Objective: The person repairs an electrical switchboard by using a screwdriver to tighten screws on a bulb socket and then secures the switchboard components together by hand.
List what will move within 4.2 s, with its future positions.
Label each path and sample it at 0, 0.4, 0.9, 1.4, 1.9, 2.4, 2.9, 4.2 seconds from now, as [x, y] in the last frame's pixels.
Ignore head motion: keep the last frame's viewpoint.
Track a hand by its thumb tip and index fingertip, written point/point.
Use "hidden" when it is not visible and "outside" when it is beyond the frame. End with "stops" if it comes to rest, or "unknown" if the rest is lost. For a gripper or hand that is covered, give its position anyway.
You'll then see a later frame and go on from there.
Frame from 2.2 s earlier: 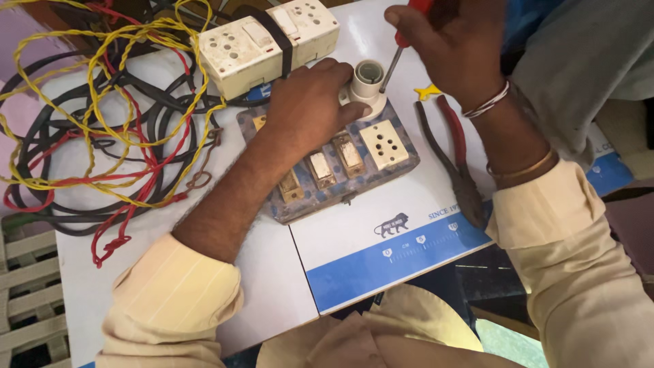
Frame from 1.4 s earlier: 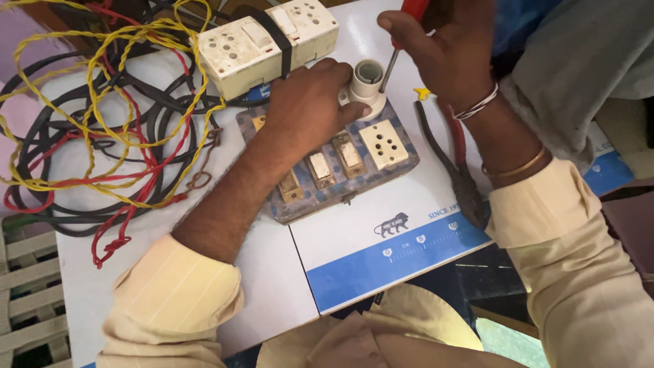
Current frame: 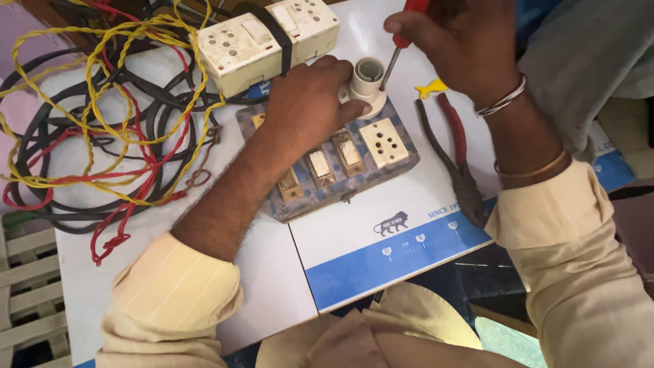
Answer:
right hand: [399, 23]/[410, 19] [422, 3]/outside [389, 3]/outside [387, 18]/[407, 12] [393, 27]/[400, 7] [407, 7]/[412, 5] [402, 8]/[414, 8] [407, 21]/[410, 21]

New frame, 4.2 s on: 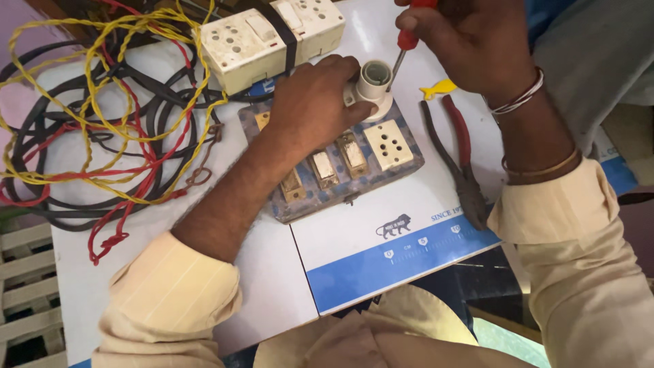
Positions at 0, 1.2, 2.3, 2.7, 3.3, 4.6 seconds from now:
right hand: [415, 19]/[418, 20] [399, 18]/[417, 14] [409, 17]/[419, 18] [436, 18]/[427, 0] [404, 15]/[417, 15] [434, 8]/[428, 1]

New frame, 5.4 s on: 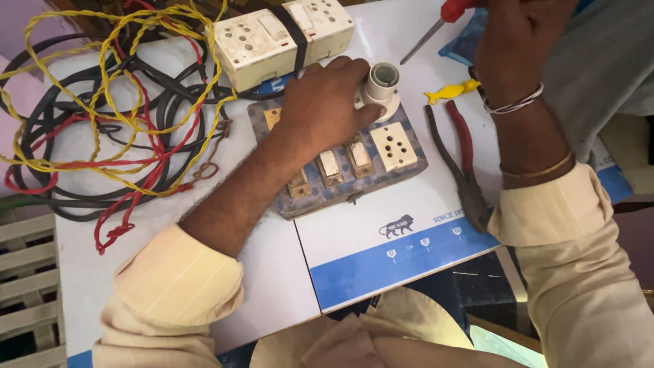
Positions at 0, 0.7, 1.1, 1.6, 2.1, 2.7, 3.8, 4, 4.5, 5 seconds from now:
red-handled screwdriver: [452, 11] [461, 13] [458, 13] [457, 17] [438, 29] [421, 41] [461, 50] [468, 52] [429, 156] [414, 185]
left hand: [376, 115]/[365, 77] [388, 91]/[384, 54] [393, 95]/[389, 57] [386, 91]/[387, 44] [379, 108]/[376, 61] [379, 109]/[374, 63] [377, 108]/[374, 60] [378, 113]/[375, 54] [363, 185]/[386, 58] [362, 184]/[392, 68]
right hand: outside/[482, 6] outside/[490, 8] outside/[490, 9] outside/[480, 2] outside/[451, 4] [447, 17]/[434, 11] unknown

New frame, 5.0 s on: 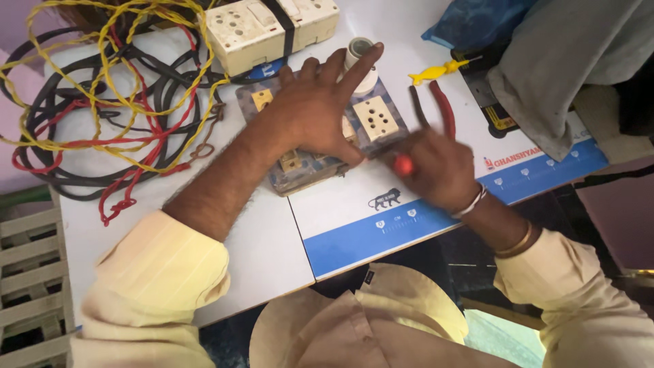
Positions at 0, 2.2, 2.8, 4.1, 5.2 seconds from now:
red-handled screwdriver: [404, 164] hidden hidden [508, 57] [397, 16]
blue patterned wooden switchboard: [323, 128] [314, 76] [317, 80] [320, 133] [320, 133]
left hand: [353, 164]/[378, 47] [324, 14]/outside [321, 29]/[325, 7] [349, 86]/[361, 37] [360, 89]/[355, 41]

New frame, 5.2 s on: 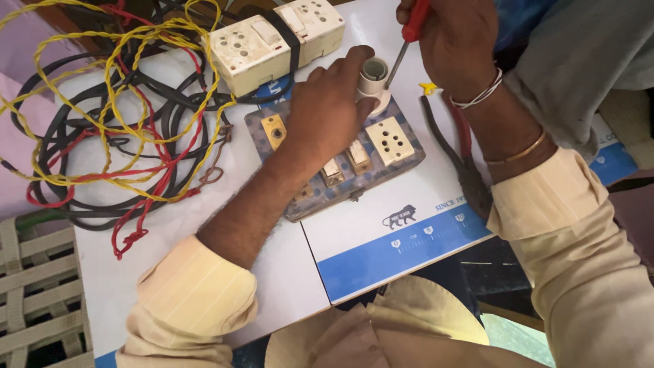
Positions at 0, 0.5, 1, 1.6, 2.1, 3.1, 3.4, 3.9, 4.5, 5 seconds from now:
red-handled screwdriver: [412, 31] [407, 33] [403, 38] [404, 43] [479, 25] [414, 72] [438, 46] [425, 60] [409, 78] [423, 60]
white bulb socket: [373, 84] [374, 85] [374, 84] [372, 86] [373, 85] [373, 85] [375, 86] [370, 89] [370, 85] [380, 66]
small metal screw: hidden hidden hidden hidden [386, 88] [386, 89] [394, 60] hidden hidden hidden
left hand: [374, 104]/[368, 56] [374, 104]/[368, 58] [375, 104]/[368, 61] [374, 104]/[368, 60] [374, 103]/[368, 59] [374, 107]/[368, 59] [358, 101]/[369, 51] [341, 96]/[361, 53] [346, 84]/[343, 76] [345, 65]/[348, 51]
right hand: outside/[417, 3] [419, 0]/[410, 16] [397, 10]/[404, 14] [430, 20]/[428, 8] [449, 18]/[454, 12] [389, 94]/[393, 75] [404, 57]/[403, 49] [371, 88]/[360, 81] [371, 93]/[367, 55] [390, 70]/[382, 23]

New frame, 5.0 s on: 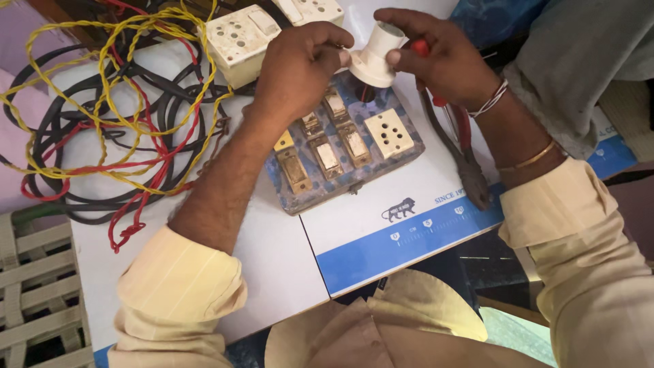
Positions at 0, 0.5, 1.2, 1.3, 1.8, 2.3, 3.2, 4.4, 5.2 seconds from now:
red-handled screwdriver: [421, 49] [418, 56] [422, 53] [424, 50] [422, 50] [423, 50] [417, 57] [408, 64] [412, 65]
white bulb socket: [378, 55] [376, 63] [381, 57] [383, 54] [383, 55] [383, 54] [375, 65] [371, 74] [367, 75]
left hand: [343, 54]/[345, 40] [359, 60]/[357, 47] [351, 58]/[347, 49] [355, 55]/[350, 47] [357, 56]/[354, 50] [358, 56]/[357, 46] [349, 61]/[349, 59] [342, 83]/[350, 82] [334, 93]/[346, 91]
right hand: [388, 59]/[380, 12] [387, 70]/[376, 22] [393, 63]/[385, 18] [396, 59]/[386, 15] [396, 58]/[385, 15] [396, 57]/[384, 13] [386, 71]/[379, 27] [380, 79]/[372, 38] [380, 91]/[373, 44]

